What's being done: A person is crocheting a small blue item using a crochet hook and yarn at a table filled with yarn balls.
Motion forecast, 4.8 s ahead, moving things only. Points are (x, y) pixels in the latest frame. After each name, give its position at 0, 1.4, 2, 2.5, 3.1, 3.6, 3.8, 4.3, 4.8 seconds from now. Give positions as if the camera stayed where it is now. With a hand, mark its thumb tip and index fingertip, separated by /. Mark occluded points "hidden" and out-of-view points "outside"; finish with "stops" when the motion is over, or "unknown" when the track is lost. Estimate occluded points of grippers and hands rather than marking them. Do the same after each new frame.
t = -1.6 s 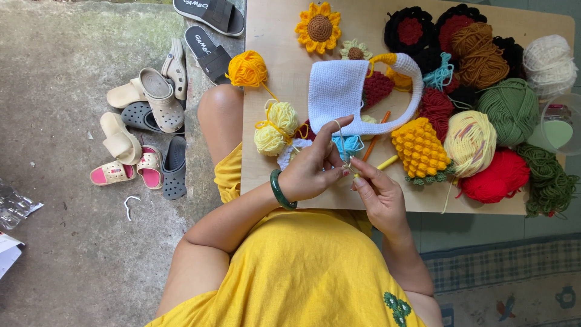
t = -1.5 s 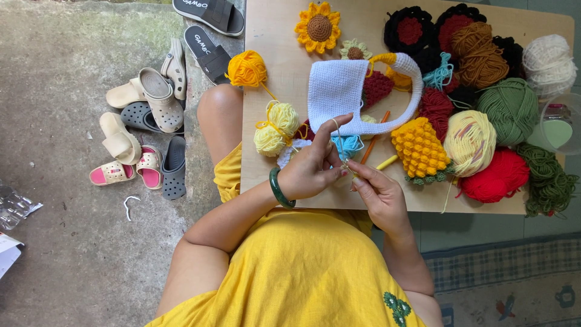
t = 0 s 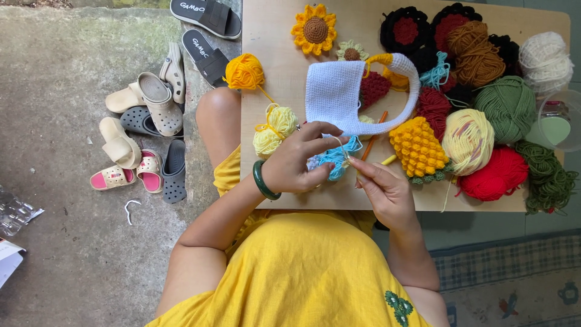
left hand: (334, 164)/(346, 145) (344, 157)/(354, 133) (338, 157)/(352, 138) (345, 161)/(357, 142) (346, 163)/(353, 141) (345, 161)/(352, 138) (345, 160)/(351, 137) (343, 153)/(348, 135) (346, 152)/(347, 124)
right hand: (359, 178)/(350, 160) (362, 167)/(362, 157) (363, 174)/(360, 165) (362, 177)/(358, 155) (359, 180)/(357, 161) (362, 179)/(352, 162) (365, 178)/(353, 159) (364, 171)/(353, 153) (361, 172)/(354, 150)

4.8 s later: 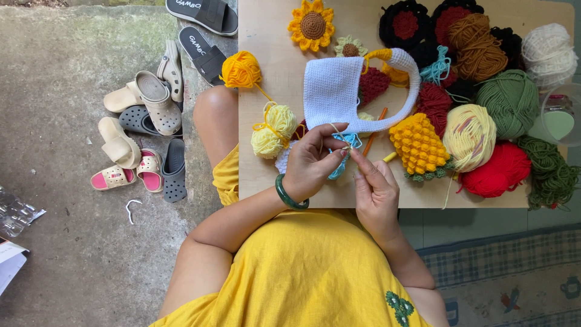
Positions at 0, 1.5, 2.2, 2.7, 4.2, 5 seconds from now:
small pale yellow crochet piece: (347, 149) (347, 146) (345, 150) (345, 153) (351, 157) (349, 161)
left hand: (345, 152)/(346, 124) (342, 146)/(323, 105) (339, 152)/(339, 107) (338, 154)/(347, 115) (345, 158)/(355, 126) (346, 164)/(356, 131)

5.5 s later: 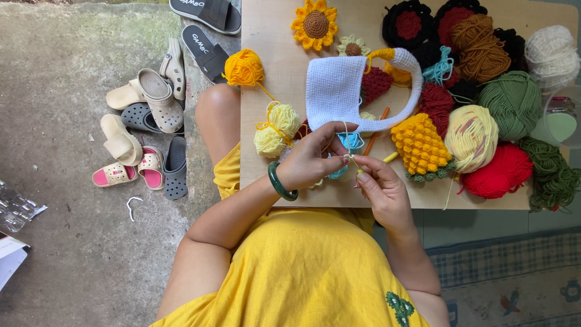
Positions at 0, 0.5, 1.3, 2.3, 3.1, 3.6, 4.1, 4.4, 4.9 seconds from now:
left hand: (345, 160)/(355, 126) (345, 161)/(356, 127) (351, 165)/(348, 116) (344, 161)/(350, 118) (347, 153)/(348, 117) (347, 152)/(333, 101) (339, 154)/(340, 103) (341, 157)/(352, 117) (351, 160)/(358, 121)
right hand: (361, 175)/(357, 156) (365, 181)/(356, 160) (364, 180)/(361, 155) (368, 177)/(353, 160) (360, 169)/(353, 146) (355, 163)/(356, 147) (364, 172)/(351, 154) stops

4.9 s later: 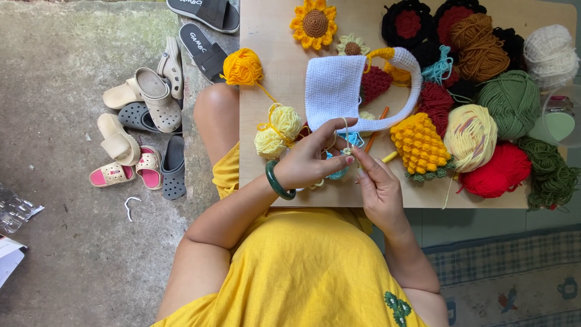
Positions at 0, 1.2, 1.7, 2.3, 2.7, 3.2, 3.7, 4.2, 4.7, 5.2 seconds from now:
yellow-handled crochet hook: (360, 169) (362, 178) (360, 174) (375, 177) (381, 175) (366, 181) (358, 180) (359, 180) (360, 173) (360, 170)
small pale yellow crochet piece: (348, 152) (342, 160) (353, 160) (375, 150) (380, 148) (361, 157) (349, 163) (347, 163) (356, 157) (347, 159)
left hand: (350, 159)/(357, 121) (339, 167)/(350, 131) (345, 166)/(353, 134) (319, 164)/(327, 156) (324, 162)/(333, 159) (342, 169)/(358, 165) (347, 167)/(360, 144) (345, 164)/(358, 143) (348, 160)/(359, 142) (344, 161)/(353, 130)
right hand: (360, 170)/(352, 147) (356, 177)/(378, 157) (363, 177)/(361, 155) (382, 176)/(377, 143) (387, 174)/(375, 143) (372, 180)/(365, 149) (360, 184)/(351, 163) (361, 183)/(355, 159) (366, 170)/(364, 153) (359, 172)/(362, 160)

